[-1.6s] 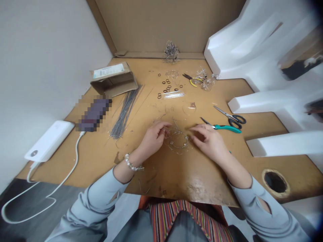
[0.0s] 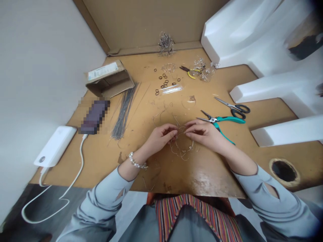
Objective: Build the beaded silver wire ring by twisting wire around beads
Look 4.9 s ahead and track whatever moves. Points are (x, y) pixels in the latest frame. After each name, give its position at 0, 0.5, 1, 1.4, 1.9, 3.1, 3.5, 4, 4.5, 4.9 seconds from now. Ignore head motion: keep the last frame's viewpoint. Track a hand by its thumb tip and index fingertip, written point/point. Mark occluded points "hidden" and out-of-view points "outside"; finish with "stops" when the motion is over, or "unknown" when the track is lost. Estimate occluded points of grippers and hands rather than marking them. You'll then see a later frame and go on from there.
beaded silver wire ring: (182, 142) (182, 145) (182, 144) (183, 143) (183, 141) (186, 136) (186, 143) (182, 142) (183, 145) (183, 140)
right hand: (187, 133)/(184, 135) (184, 139)/(182, 141) (187, 140)/(186, 145) (187, 139)/(186, 143) (185, 140)/(187, 146) (207, 116)/(204, 115) (194, 123)/(194, 125) (186, 131)/(189, 135) (186, 133)/(189, 139) (188, 128)/(191, 135)

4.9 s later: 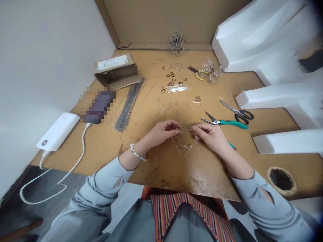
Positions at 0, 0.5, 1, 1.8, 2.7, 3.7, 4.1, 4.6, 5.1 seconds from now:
left hand: (182, 132)/(181, 129) (181, 132)/(181, 128) (180, 132)/(181, 128) (181, 131)/(181, 128) (181, 131)/(181, 128) (181, 130)/(180, 128) (179, 128)/(179, 125) (177, 127)/(177, 129) (174, 131)/(178, 129)
right hand: (192, 127)/(193, 135) (193, 127)/(194, 135) (193, 127)/(194, 135) (192, 130)/(193, 136) (192, 130)/(193, 136) (193, 129)/(193, 134) (193, 131)/(193, 131) (194, 130)/(191, 126) (195, 130)/(189, 126)

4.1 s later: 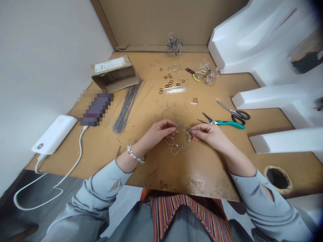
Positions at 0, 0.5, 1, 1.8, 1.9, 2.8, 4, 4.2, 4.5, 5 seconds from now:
beaded silver wire ring: (179, 138) (181, 138) (183, 141) (184, 145) (183, 145) (180, 144) (184, 145) stops
left hand: (177, 129)/(176, 127) (175, 128)/(174, 130) (172, 132)/(176, 130) (177, 141)/(183, 137) (177, 141)/(181, 140) (175, 141)/(177, 142) (177, 150)/(178, 148) (176, 149)/(178, 148) (175, 150)/(179, 149) (183, 155)/(180, 147)
right hand: (190, 132)/(190, 132) (192, 131)/(188, 126) (192, 131)/(186, 127) (192, 133)/(185, 132) (192, 133)/(185, 132) (182, 155)/(181, 157) (193, 160)/(190, 160) unknown

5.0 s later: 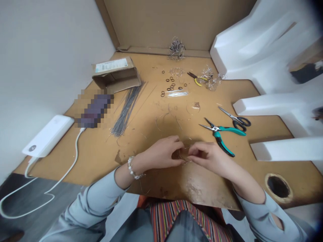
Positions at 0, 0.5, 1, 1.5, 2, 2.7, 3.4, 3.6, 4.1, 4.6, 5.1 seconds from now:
beaded silver wire ring: (185, 153) (187, 140) (187, 135) (187, 136) (187, 137) (187, 141) (186, 142) (185, 142) (185, 142) (184, 143) (182, 145)
left hand: (185, 161)/(181, 153) (184, 149)/(181, 141) (181, 144)/(182, 136) (181, 144)/(183, 134) (183, 147)/(183, 136) (184, 148)/(182, 141) (182, 146)/(182, 140) (181, 144)/(181, 140) (180, 142)/(181, 139) (179, 140)/(179, 139) (177, 137)/(177, 139)
right hand: (190, 155)/(192, 156) (197, 147)/(194, 132) (199, 145)/(195, 131) (199, 144)/(194, 127) (198, 144)/(194, 130) (198, 143)/(193, 135) (198, 143)/(193, 135) (199, 143)/(193, 135) (199, 144)/(193, 135) (199, 144)/(191, 136) (198, 146)/(189, 138)

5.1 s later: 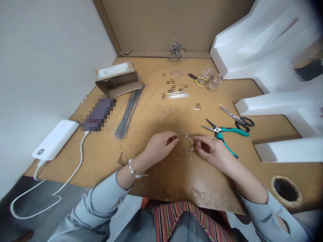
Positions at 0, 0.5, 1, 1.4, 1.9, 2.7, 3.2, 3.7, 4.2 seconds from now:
beaded silver wire ring: (183, 147) (181, 150) (183, 149) (181, 150) (179, 149) (179, 151) (177, 154) stops
left hand: (178, 139)/(179, 141) (182, 142)/(180, 131) (181, 140)/(181, 136) (183, 139)/(180, 138) (182, 138)/(181, 138) (182, 138)/(181, 139) (183, 137)/(185, 143) (182, 140)/(185, 142) (180, 140)/(183, 140)
right hand: (199, 147)/(191, 140) (196, 149)/(187, 142) (199, 147)/(192, 141) (198, 144)/(196, 139) (191, 136)/(187, 136) (194, 135)/(189, 134) (192, 137)/(188, 136) (190, 140)/(188, 139) (190, 140)/(188, 138)

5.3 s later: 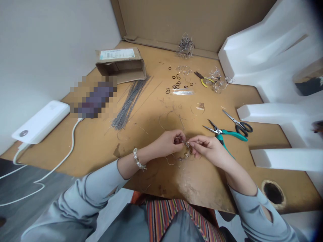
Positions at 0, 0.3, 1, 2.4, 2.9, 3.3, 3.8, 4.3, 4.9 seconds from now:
beaded silver wire ring: (180, 151) (180, 151) (182, 154) (189, 153) (186, 149) (187, 149) (187, 149) (184, 152) (184, 151)
left hand: (184, 146)/(184, 143) (182, 144)/(184, 142) (185, 145)/(185, 144) (186, 145)/(188, 142) (182, 134)/(186, 132) (182, 137)/(182, 135) (181, 138)/(184, 138) stops
right hand: (189, 144)/(187, 145) (191, 144)/(186, 144) (195, 147)/(191, 148) (198, 139)/(193, 136) (196, 141)/(192, 135) (197, 140)/(193, 134) (197, 139)/(194, 138) (194, 144)/(190, 147) (205, 137)/(202, 138)

